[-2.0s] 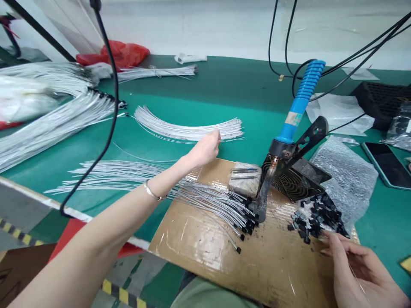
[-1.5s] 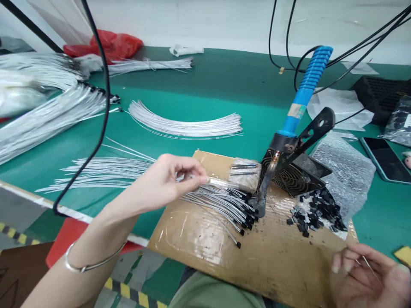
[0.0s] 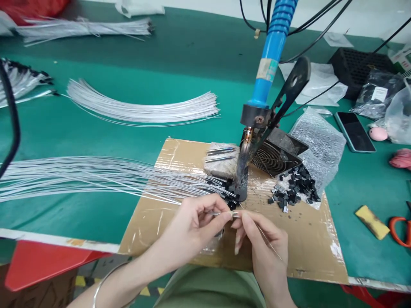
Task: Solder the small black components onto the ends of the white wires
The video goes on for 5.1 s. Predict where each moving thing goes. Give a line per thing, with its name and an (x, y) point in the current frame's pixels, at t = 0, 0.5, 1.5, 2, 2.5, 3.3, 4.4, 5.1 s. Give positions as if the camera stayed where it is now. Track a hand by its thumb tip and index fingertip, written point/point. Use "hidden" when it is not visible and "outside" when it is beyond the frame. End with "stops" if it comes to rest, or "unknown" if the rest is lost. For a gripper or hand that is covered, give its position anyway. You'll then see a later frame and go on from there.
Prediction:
pair of white wires: (148, 195) (147, 198) (146, 198) (145, 200) stops
thin silver solder wire: (268, 242) (265, 234) (263, 229) (262, 227) (263, 229) (263, 231) (290, 236) (274, 239)
small black component: hidden hidden hidden hidden hidden hidden (266, 205) (241, 207)
left hand: (237, 212)/(229, 226) (236, 214)/(229, 226) (233, 210)/(230, 225) (234, 210)/(230, 221) (231, 210)/(229, 222) (233, 210)/(230, 222) (227, 208)/(230, 218) (230, 209)/(230, 218)
right hand: (243, 213)/(234, 216) (239, 215)/(233, 217) (241, 212)/(232, 215) (245, 210)/(235, 210) (239, 214)/(234, 215) (241, 212)/(234, 214) (268, 201)/(265, 206) (244, 201)/(241, 212)

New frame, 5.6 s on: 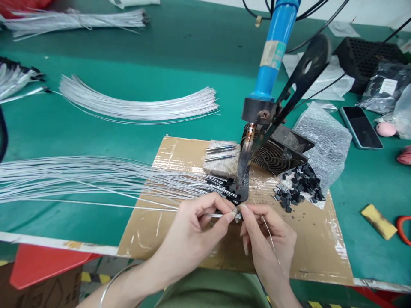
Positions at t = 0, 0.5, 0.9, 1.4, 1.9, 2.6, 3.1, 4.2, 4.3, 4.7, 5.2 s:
pair of white wires: (143, 204) (144, 201) (143, 194) (143, 189) (143, 188) (139, 188) (138, 188) stops
thin silver solder wire: (272, 243) (279, 246) (266, 231) (264, 232) (266, 231) (264, 231) (263, 232) (263, 235) stops
small black component: (239, 213) (241, 207) (239, 198) (238, 190) stops
left hand: (233, 213)/(234, 225) (233, 205)/(232, 215) (231, 196)/(230, 205) (230, 188)/(231, 196) (228, 188)/(230, 196) (227, 188)/(230, 197) (228, 189)/(231, 198) (228, 190)/(231, 199) stops
right hand: (242, 204)/(237, 217) (267, 213)/(255, 189) (259, 210)/(257, 226) (248, 208)/(250, 219) (250, 209)/(252, 220) (249, 207)/(251, 219) (248, 207)/(248, 218) (246, 206)/(246, 218) (246, 206)/(246, 217) stops

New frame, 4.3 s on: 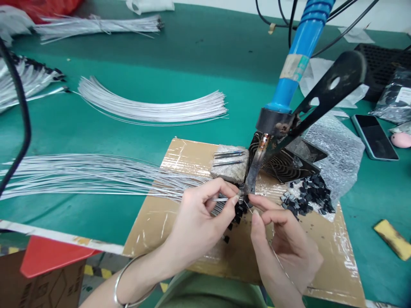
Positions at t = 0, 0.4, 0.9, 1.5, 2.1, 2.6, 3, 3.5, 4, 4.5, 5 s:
pair of white wires: (146, 192) (146, 192) (146, 192) (146, 192) (145, 193) (145, 192) (145, 194) (144, 194) (145, 193) (125, 187) hidden
thin silver solder wire: (271, 246) (271, 248) (269, 247) (267, 248) (267, 247) (266, 247) (267, 248) (267, 248) (267, 248) (330, 252) (342, 251)
left hand: (236, 197)/(239, 207) (234, 197)/(239, 207) (233, 198)/(238, 209) (232, 198)/(239, 208) (234, 197)/(239, 208) (233, 199)/(239, 210) (233, 198)/(239, 210) (233, 198)/(240, 210) (233, 200)/(237, 211) (212, 191)/(218, 198) (197, 123)/(195, 125)
right hand: (253, 215)/(253, 226) (253, 214)/(253, 225) (251, 215)/(251, 224) (250, 215)/(251, 222) (250, 216)/(250, 221) (250, 215)/(251, 221) (250, 214)/(250, 220) (250, 213)/(250, 218) (248, 214)/(248, 221) (309, 207)/(310, 217) (322, 211)/(324, 216)

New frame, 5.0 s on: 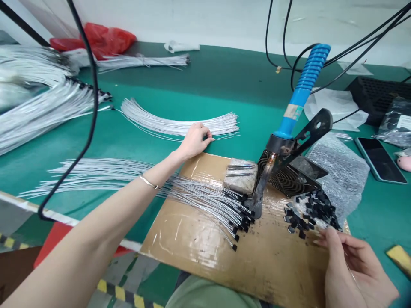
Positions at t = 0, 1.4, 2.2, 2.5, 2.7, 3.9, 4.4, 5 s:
pair of white wires: hidden (146, 181) (175, 196) (174, 195) (173, 195) (175, 200) stops
thin silver solder wire: (350, 269) hidden (271, 270) (272, 269) (278, 266) (280, 252) stops
left hand: (212, 138)/(211, 140) (206, 210)/(198, 223) (223, 234)/(215, 248) (236, 241)/(240, 251) (245, 236)/(241, 249) (247, 228)/(240, 240) (247, 228)/(242, 240) (242, 226)/(243, 238)
right hand: (328, 226)/(331, 233) (288, 266)/(272, 231) (249, 249)/(251, 272) (253, 245)/(250, 264) (264, 239)/(259, 257) (256, 233)/(250, 234) (255, 231)/(246, 234) (257, 229)/(247, 234)

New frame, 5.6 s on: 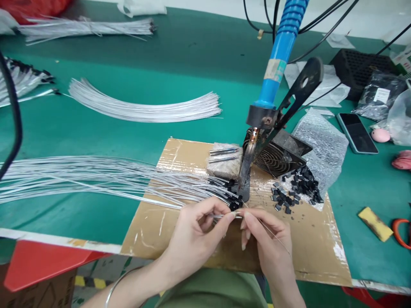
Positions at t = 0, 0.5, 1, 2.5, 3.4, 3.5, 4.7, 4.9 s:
thin silver solder wire: (268, 230) (266, 230) (266, 230) (268, 233) (266, 230) (265, 231) (302, 240) (289, 236)
small black component: hidden hidden hidden hidden hidden hidden (265, 207) (250, 209)
right hand: (244, 212)/(236, 213) (244, 214)/(235, 216) (244, 214)/(237, 219) (242, 218)/(237, 217) (244, 216)/(236, 219) (244, 215)/(235, 218) (265, 208)/(267, 210) (251, 205)/(252, 210)

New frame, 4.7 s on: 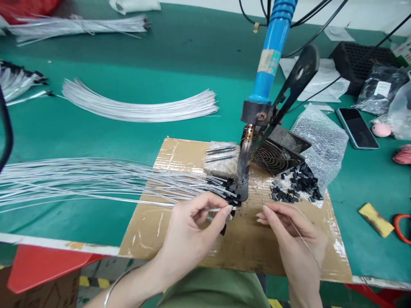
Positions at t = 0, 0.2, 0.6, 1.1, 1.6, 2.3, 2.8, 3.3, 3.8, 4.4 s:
pair of white wires: (140, 201) (142, 199) (145, 196) (146, 195) (146, 190) (146, 183) (145, 182) (142, 182) stops
thin silver solder wire: (302, 239) (288, 235) (278, 236) (280, 248) (270, 239) (269, 230) stops
small black component: (264, 205) (249, 208) (240, 211) (243, 212) (241, 200) (239, 190) stops
left hand: (225, 207)/(227, 217) (228, 209)/(229, 218) (233, 211)/(233, 222) (235, 209)/(234, 219) (233, 199)/(233, 209) (230, 188)/(231, 196) stops
right hand: (264, 207)/(266, 208) (250, 204)/(250, 209) (241, 204)/(240, 211) (263, 207)/(244, 201) (259, 211)/(258, 230) (249, 201)/(253, 217) (250, 201)/(253, 217) (249, 201)/(252, 217) stops

